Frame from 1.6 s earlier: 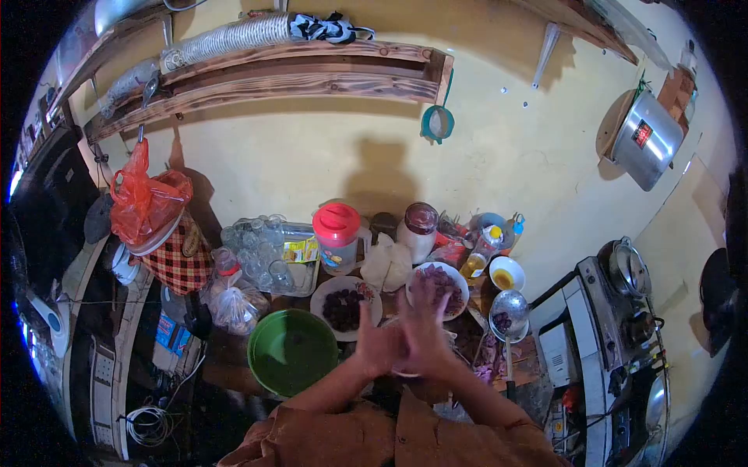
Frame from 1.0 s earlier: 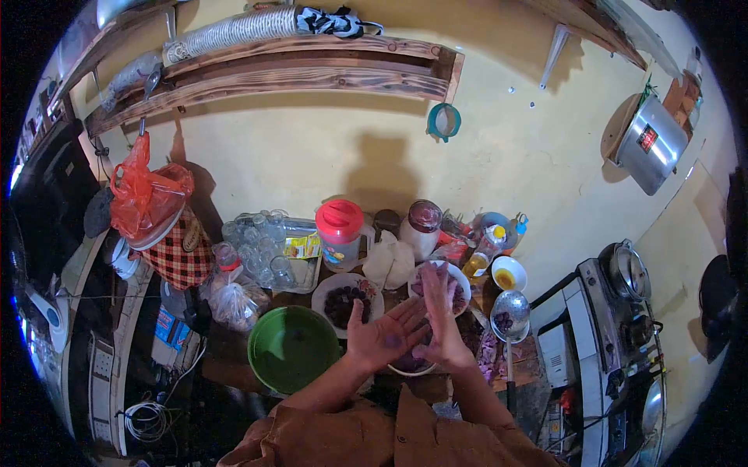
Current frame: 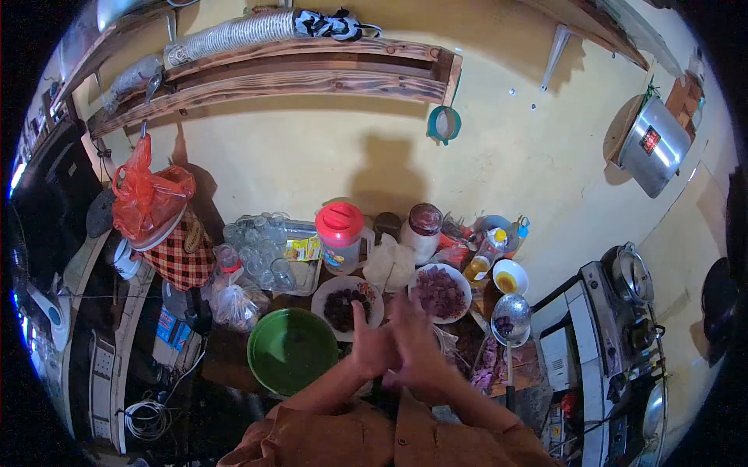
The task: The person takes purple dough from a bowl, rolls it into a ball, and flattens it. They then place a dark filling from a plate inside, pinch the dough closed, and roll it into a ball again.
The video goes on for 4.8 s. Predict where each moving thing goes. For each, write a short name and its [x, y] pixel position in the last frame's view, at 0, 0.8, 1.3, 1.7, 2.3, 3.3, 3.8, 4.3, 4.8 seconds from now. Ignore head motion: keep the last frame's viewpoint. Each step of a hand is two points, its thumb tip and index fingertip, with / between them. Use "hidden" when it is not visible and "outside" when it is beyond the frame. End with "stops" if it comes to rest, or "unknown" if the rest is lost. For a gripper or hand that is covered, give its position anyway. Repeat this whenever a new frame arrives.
purple dough ball: hidden hidden [408, 346] hidden hidden [291, 337] stops
left hand: [350, 306]/[407, 307] [364, 309]/[430, 321] [363, 305]/[431, 311] [355, 308]/[405, 296] [366, 322]/[401, 327] [352, 351]/[354, 347] [360, 361]/[361, 356] [362, 359]/[364, 353] [389, 308]/[405, 310]
right hand: [375, 382]/[398, 300] [358, 381]/[382, 298] [396, 377]/[412, 295] [380, 389]/[390, 311] [362, 377]/[373, 308] [406, 345]/[412, 336] [414, 340]/[415, 333] [431, 318]/[426, 314] [417, 331]/[417, 316]

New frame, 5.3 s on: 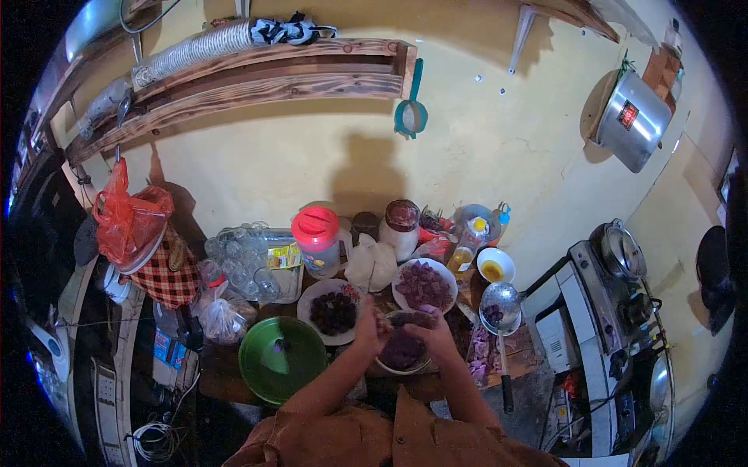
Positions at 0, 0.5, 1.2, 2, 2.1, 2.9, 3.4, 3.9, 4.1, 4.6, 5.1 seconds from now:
piece of purple dough: [409, 318] [401, 331] [392, 320] hidden hidden [424, 334] [421, 335] [416, 335] [404, 330] [409, 332] hidden
left hand: [369, 298]/[382, 314] [381, 304]/[390, 304] [376, 310]/[386, 306] [368, 303]/[389, 304] [368, 304]/[393, 307] [379, 305]/[385, 320] [381, 311]/[390, 313] [376, 316]/[388, 313] [389, 316]/[394, 308] [401, 336]/[408, 320] [360, 279]/[381, 269]
right hand: [407, 326]/[417, 310] [397, 335]/[400, 325] [401, 322]/[405, 315] [381, 339]/[382, 320] [376, 344]/[378, 319] [420, 329]/[415, 320] [425, 330]/[414, 326] [423, 330]/[411, 328] [420, 330]/[412, 328] [421, 310]/[400, 312] [387, 312]/[389, 284]

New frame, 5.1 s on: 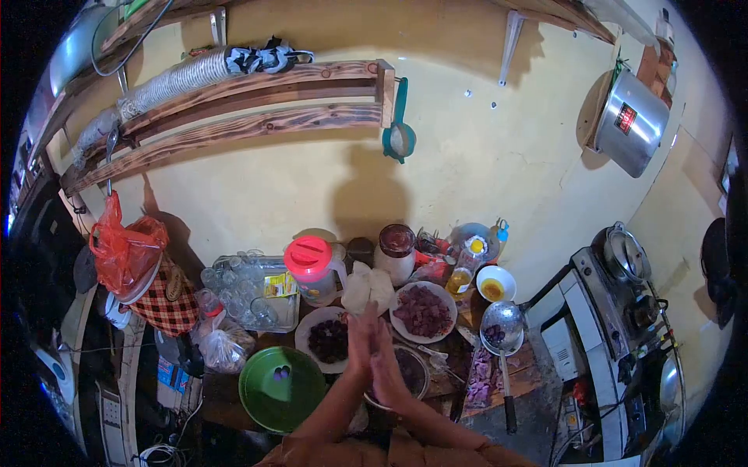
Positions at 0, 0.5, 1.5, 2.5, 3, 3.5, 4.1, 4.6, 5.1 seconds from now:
piece of purple dough: hidden hidden [382, 366] hidden hidden [429, 335] hidden hidden [396, 380]
left hand: [351, 314]/[374, 301] [381, 327]/[412, 323] [393, 353]/[407, 346] [399, 428]/[417, 423] [407, 433]/[418, 421] [367, 375]/[373, 362] [383, 345]/[411, 347] [347, 342]/[387, 338] [359, 359]/[391, 332]
right hand: [378, 350]/[381, 320] [388, 340]/[409, 306] [372, 353]/[390, 311] [473, 336]/[463, 320] [471, 332]/[459, 317] [433, 336]/[424, 328] [392, 356]/[409, 325] [371, 380]/[387, 340] [398, 365]/[408, 324]

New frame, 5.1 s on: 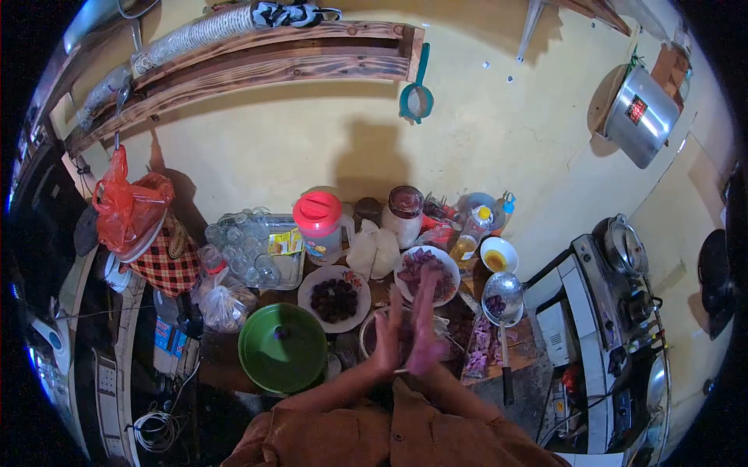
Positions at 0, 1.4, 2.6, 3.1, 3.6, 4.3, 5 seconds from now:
piece of purple dough: [406, 334] [393, 337] [396, 337] [389, 342] [380, 341] [376, 344] [372, 347]
left hand: [370, 309]/[401, 287] [356, 294]/[397, 284] [360, 300]/[402, 289] [366, 302]/[400, 292] [345, 301]/[387, 286] [333, 307]/[387, 284] [318, 335]/[360, 279]
right hand: [409, 316]/[420, 277] [392, 339]/[392, 323] [400, 340]/[400, 328] [394, 344]/[390, 333] [390, 343]/[385, 337] [388, 347]/[384, 339] [390, 350]/[388, 343]

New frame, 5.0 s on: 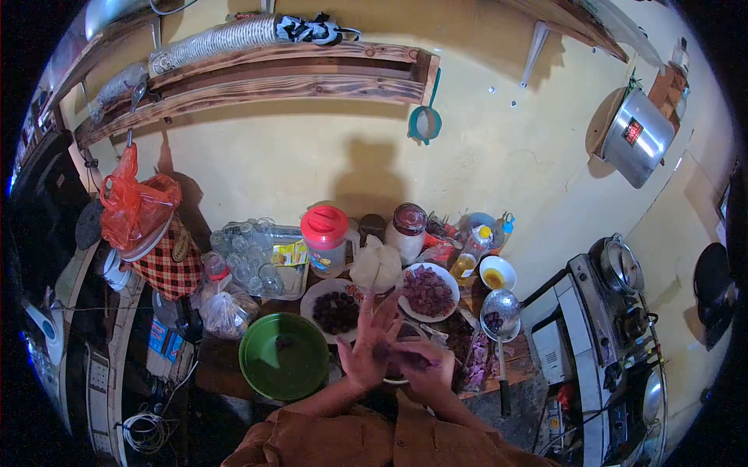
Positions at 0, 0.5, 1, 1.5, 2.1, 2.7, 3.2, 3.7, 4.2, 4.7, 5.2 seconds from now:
left hand: [332, 338]/[371, 288] [338, 359]/[359, 290] [348, 345]/[373, 287] [346, 340]/[374, 291] [342, 332]/[372, 291] [351, 329]/[378, 291] [354, 336]/[381, 292] [335, 317]/[376, 294] [376, 310]/[414, 320] [374, 311]/[413, 322] [358, 312]/[397, 307]

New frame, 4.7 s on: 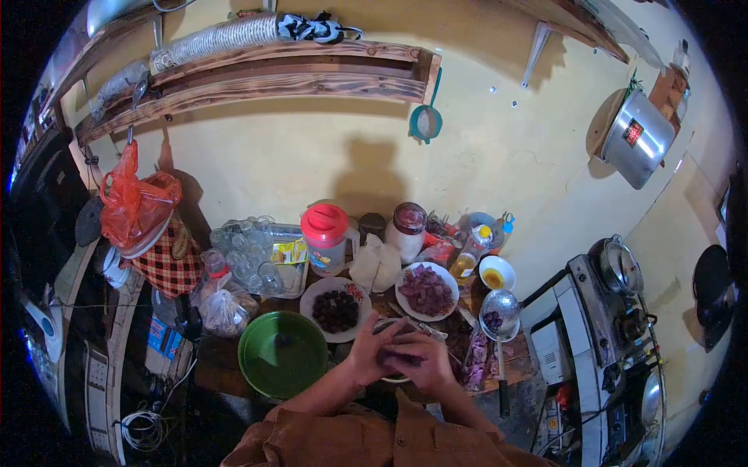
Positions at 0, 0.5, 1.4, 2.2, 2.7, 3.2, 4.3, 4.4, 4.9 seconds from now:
left hand: [374, 309]/[412, 321] [358, 310]/[397, 306] [344, 316]/[384, 296] [346, 316]/[390, 298] [365, 310]/[397, 310] [363, 307]/[397, 300] [364, 309]/[400, 304] [364, 310]/[401, 304] [355, 308]/[391, 298]
right hand: [391, 359]/[388, 348] [398, 346]/[400, 338] [388, 360]/[388, 346] [389, 359]/[387, 346] [408, 345]/[415, 330] [391, 351]/[388, 337] [397, 351]/[399, 342] [396, 351]/[397, 344] [393, 352]/[392, 345]

